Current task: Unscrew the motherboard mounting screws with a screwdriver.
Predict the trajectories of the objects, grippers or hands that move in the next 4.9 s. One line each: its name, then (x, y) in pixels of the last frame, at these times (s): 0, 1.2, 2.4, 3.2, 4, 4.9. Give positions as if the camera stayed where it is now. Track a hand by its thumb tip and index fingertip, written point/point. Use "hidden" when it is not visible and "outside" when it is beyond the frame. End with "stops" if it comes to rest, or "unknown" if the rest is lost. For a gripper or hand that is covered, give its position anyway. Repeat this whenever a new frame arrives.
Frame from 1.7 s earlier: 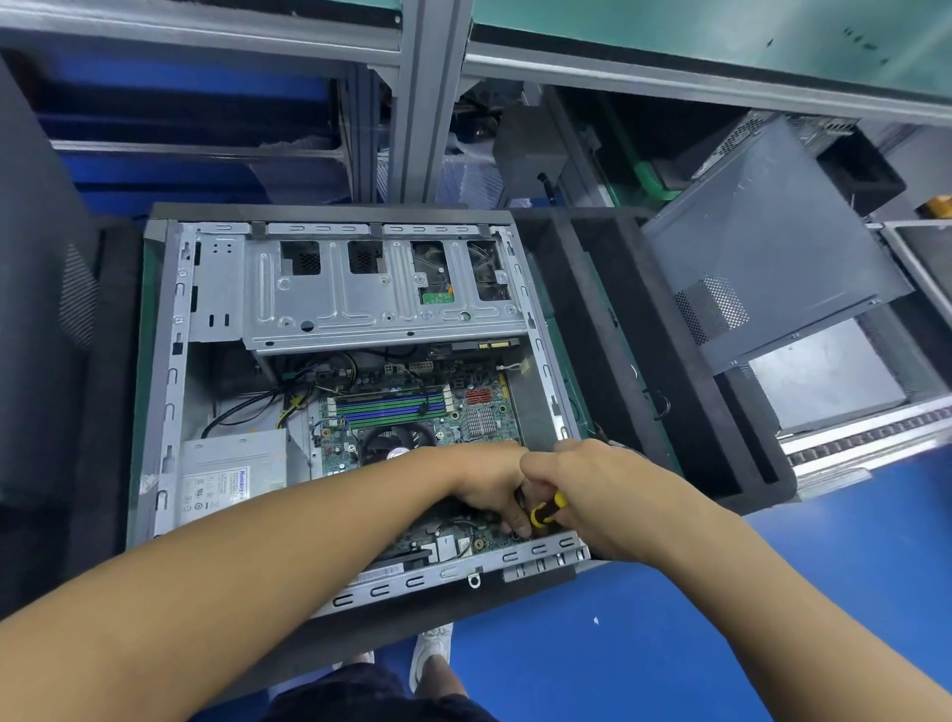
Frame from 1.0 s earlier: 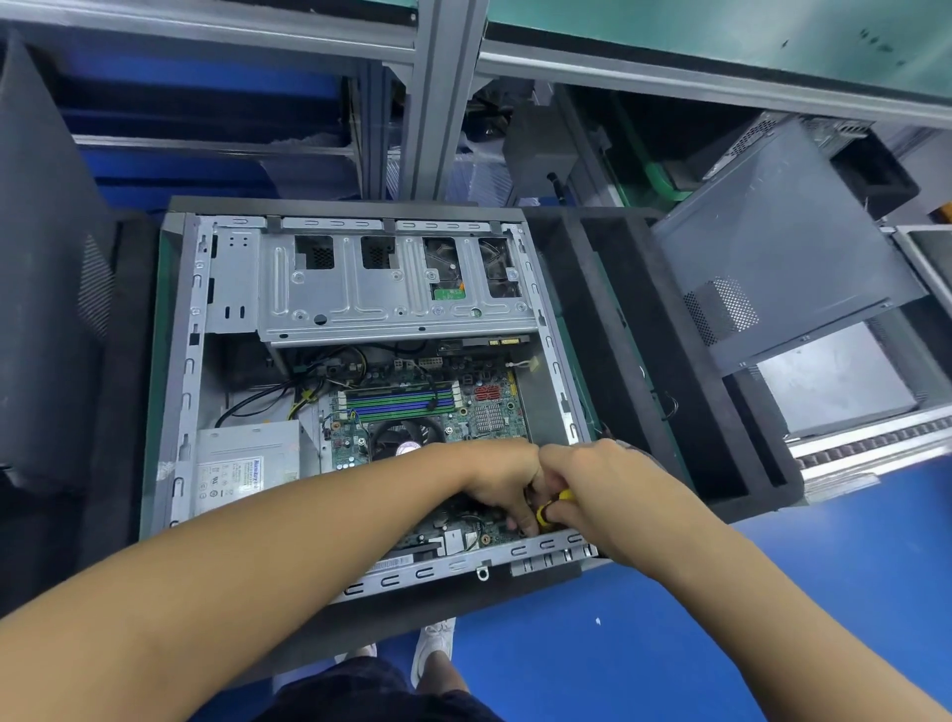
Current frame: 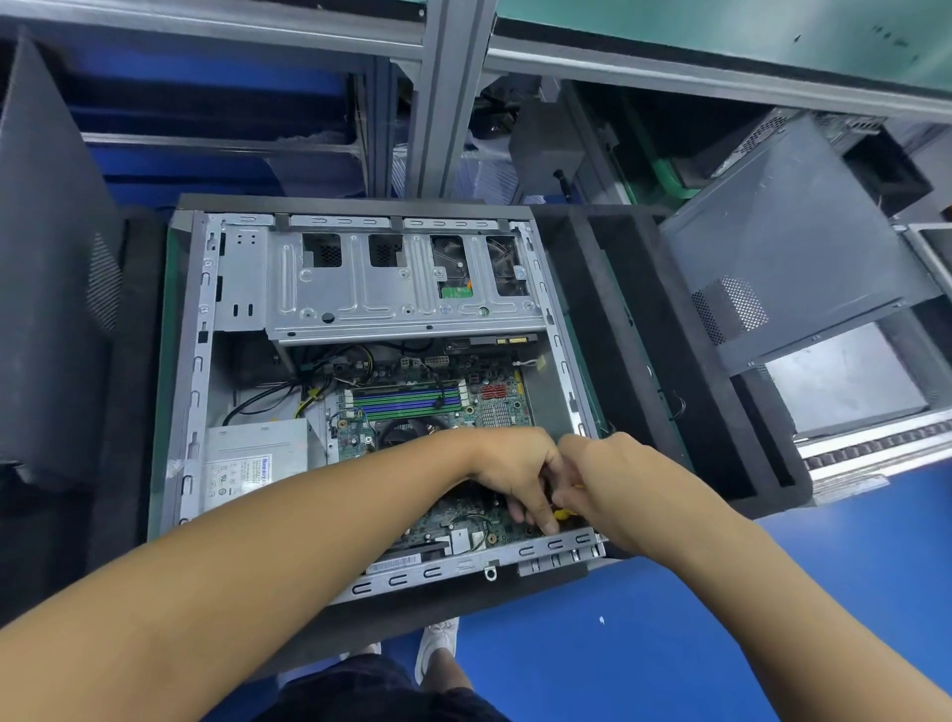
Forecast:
yellow and black screwdriver: (562, 512) (565, 497) (567, 490) (562, 491) (562, 492) (555, 496)
left hand: (550, 529)/(558, 513) (542, 525)/(557, 509) (544, 520)/(552, 505) (554, 521)/(561, 489) (544, 514)/(545, 497) (546, 525)/(557, 488)
right hand: (552, 490)/(567, 475) (530, 515)/(569, 480) (542, 495)/(568, 470) (549, 463)/(576, 459) (561, 479)/(560, 466) (547, 459)/(571, 451)

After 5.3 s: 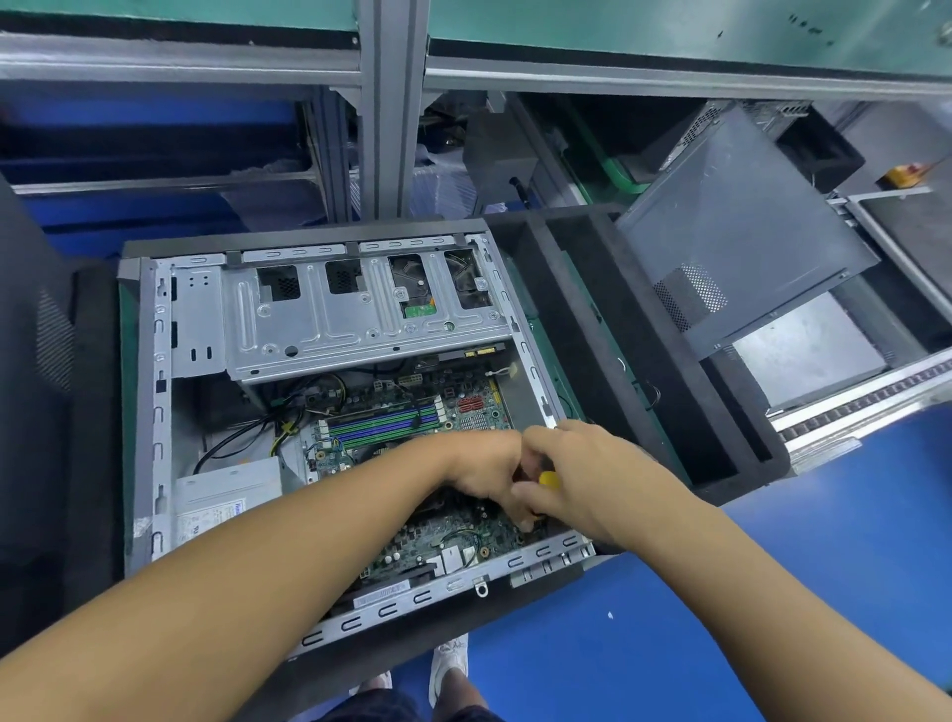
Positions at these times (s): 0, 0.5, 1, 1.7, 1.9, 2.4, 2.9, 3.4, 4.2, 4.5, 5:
yellow and black screwdriver: (543, 488) (541, 497) (543, 497) (540, 503) (548, 496) (554, 489) (556, 490) (546, 504) stops
left hand: (529, 527)/(535, 508) (529, 525)/(531, 504) (529, 524)/(532, 505) (500, 531)/(513, 511) (504, 533)/(519, 505) (516, 533)/(518, 510) (511, 522)/(512, 510) (506, 525)/(512, 513) (520, 526)/(514, 508) (515, 528)/(512, 512) (515, 506)/(519, 511)
right hand: (514, 486)/(535, 469) (535, 487)/(535, 470) (534, 485)/(544, 466) (542, 490)/(539, 478) (550, 479)/(547, 468) (557, 471)/(553, 461) (560, 471)/(553, 460) (554, 490)/(545, 476) (552, 495)/(543, 479) (553, 499)/(547, 483) (540, 500)/(566, 487)

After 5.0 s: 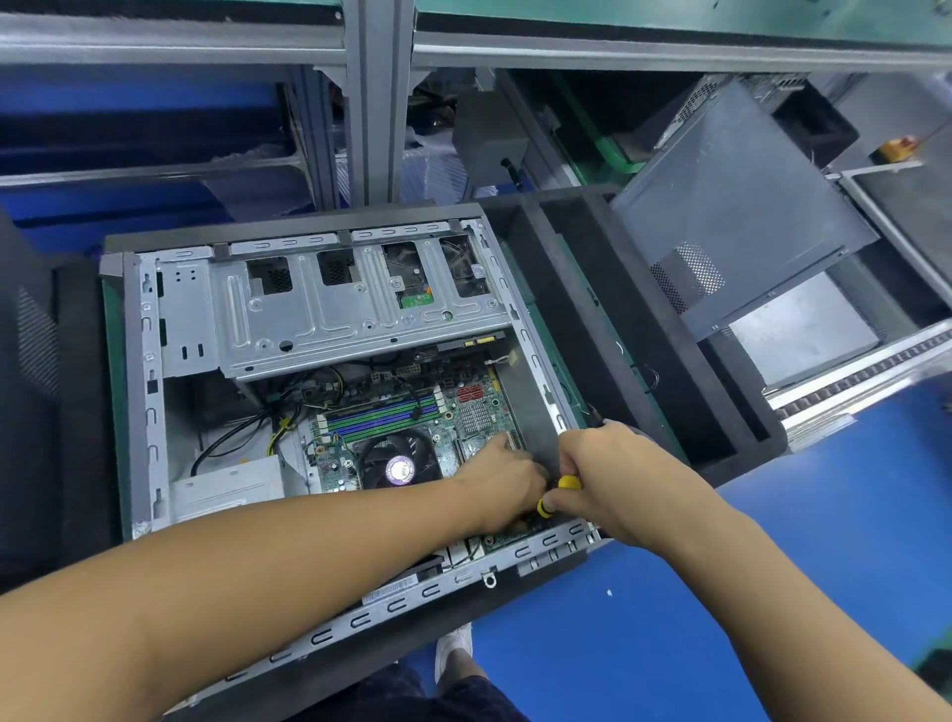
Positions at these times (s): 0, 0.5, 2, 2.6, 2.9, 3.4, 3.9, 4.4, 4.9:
left hand: (518, 494)/(523, 499) (515, 492)/(519, 499) (509, 513)/(518, 506) (522, 515)/(520, 497) (514, 514)/(517, 489) (531, 520)/(522, 493) (531, 515)/(534, 502) (538, 524)/(541, 508) (536, 515)/(543, 505)
right hand: (546, 489)/(571, 476) (525, 487)/(570, 478) (589, 499)/(542, 490) (535, 477)/(578, 466) (573, 487)/(553, 469) (535, 466)/(563, 461) (575, 495)/(536, 485) (531, 461)/(568, 455) (537, 476)/(560, 462)

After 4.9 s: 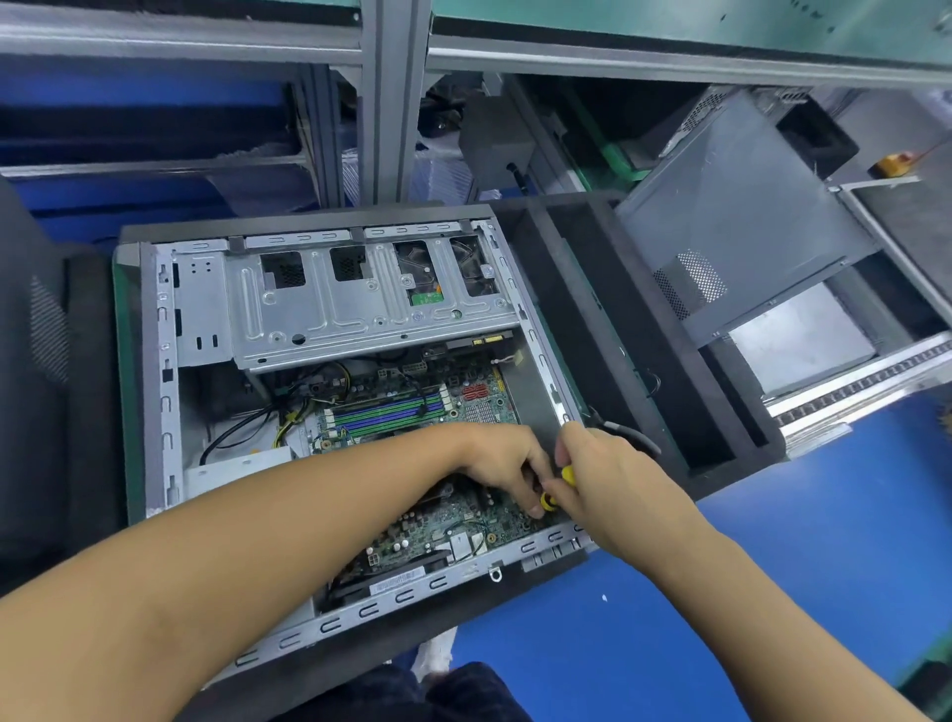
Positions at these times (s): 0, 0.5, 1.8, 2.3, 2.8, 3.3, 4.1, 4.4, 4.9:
yellow and black screwdriver: (553, 494) (559, 497) (551, 497) (570, 474) (589, 415) (724, 350) (781, 384) (769, 346) (566, 376)
small motherboard screw: hidden hidden hidden (524, 505) (512, 437) (618, 354) hidden hidden hidden
left hand: (539, 513)/(547, 504) (539, 522)/(538, 501) (534, 527)/(531, 506) (520, 513)/(533, 478) (513, 452)/(511, 453) (615, 342)/(612, 354) (640, 358)/(601, 385) (635, 304)/(654, 315) (450, 383)/(471, 393)
right hand: (543, 473)/(566, 460) (550, 477)/(560, 467) (538, 472)/(579, 467) (567, 452)/(589, 448) (604, 394)/(625, 395) (754, 325)/(767, 329) (802, 359)/(802, 380) (807, 299)/(797, 330) (563, 327)/(580, 359)

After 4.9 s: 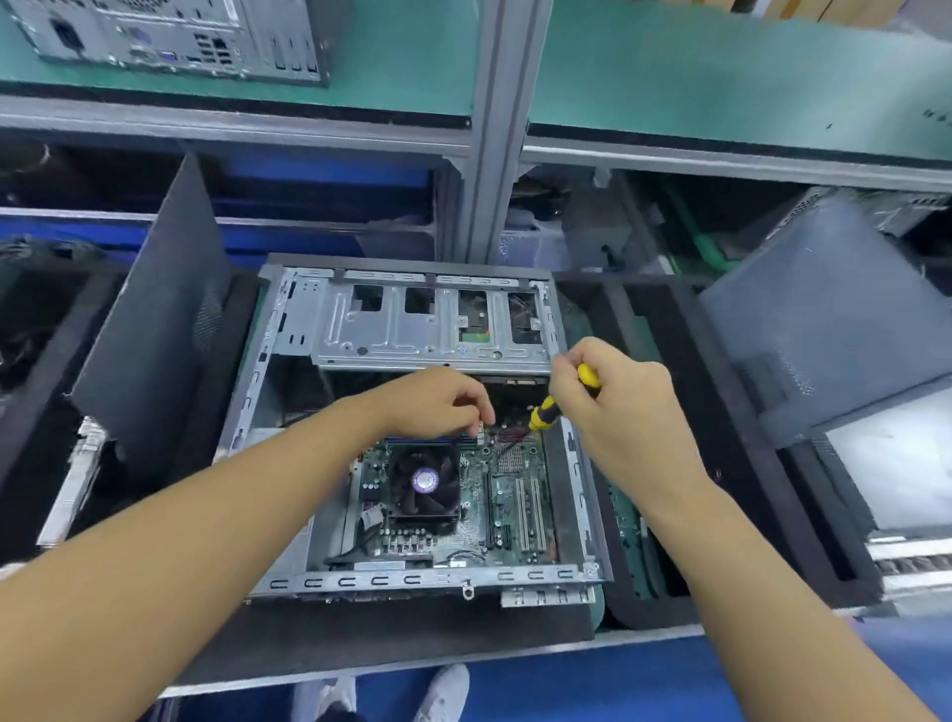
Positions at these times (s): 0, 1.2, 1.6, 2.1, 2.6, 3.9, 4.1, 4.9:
yellow and black screwdriver: (552, 408) (401, 435) (404, 448) (406, 438) (356, 507) hidden hidden (343, 534)
left hand: (474, 413)/(491, 426) (382, 500)/(371, 462) (349, 521)/(361, 503) (381, 538)/(378, 511) (369, 477)/(364, 485) (409, 479)/(382, 484) (401, 462)/(370, 475) (343, 530)/(347, 518)
right hand: (556, 364)/(566, 394) (388, 407)/(409, 415) (395, 419)/(411, 430) (397, 401)/(419, 416) (339, 513)/(350, 495) (309, 519)/(347, 510) (312, 534)/(344, 518) (340, 520)/(341, 509)

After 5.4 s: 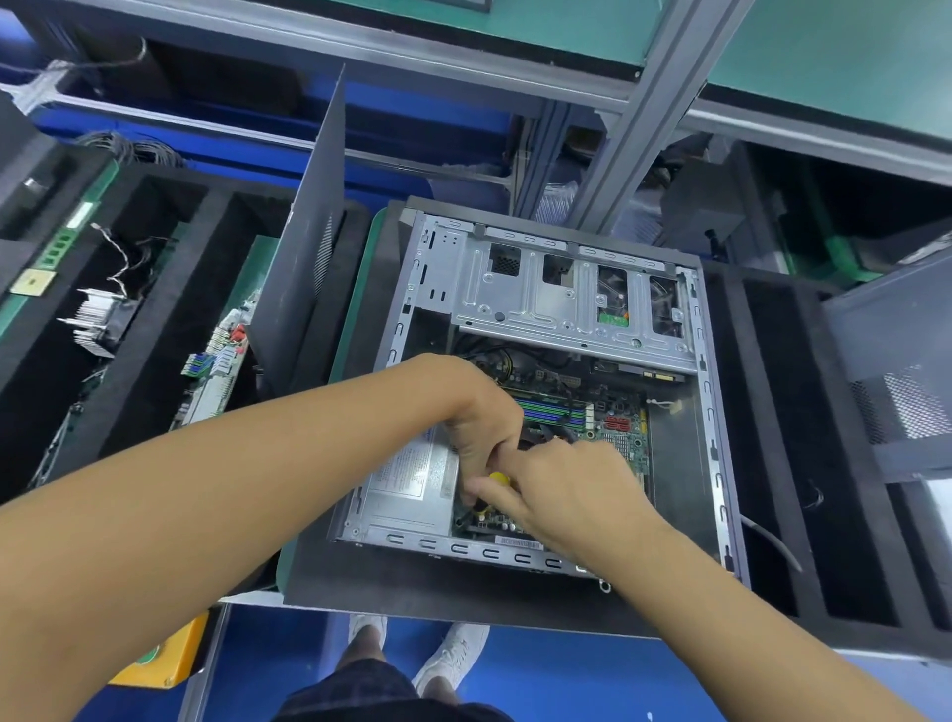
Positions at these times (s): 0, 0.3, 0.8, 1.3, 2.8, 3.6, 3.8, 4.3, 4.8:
right hand: (473, 487)/(510, 466) (476, 477)/(499, 466) (463, 479)/(505, 464) (493, 487)/(482, 474) (498, 489)/(475, 476) (490, 496)/(465, 475) (470, 479)/(503, 461) (468, 489)/(493, 462) (507, 489)/(480, 478)

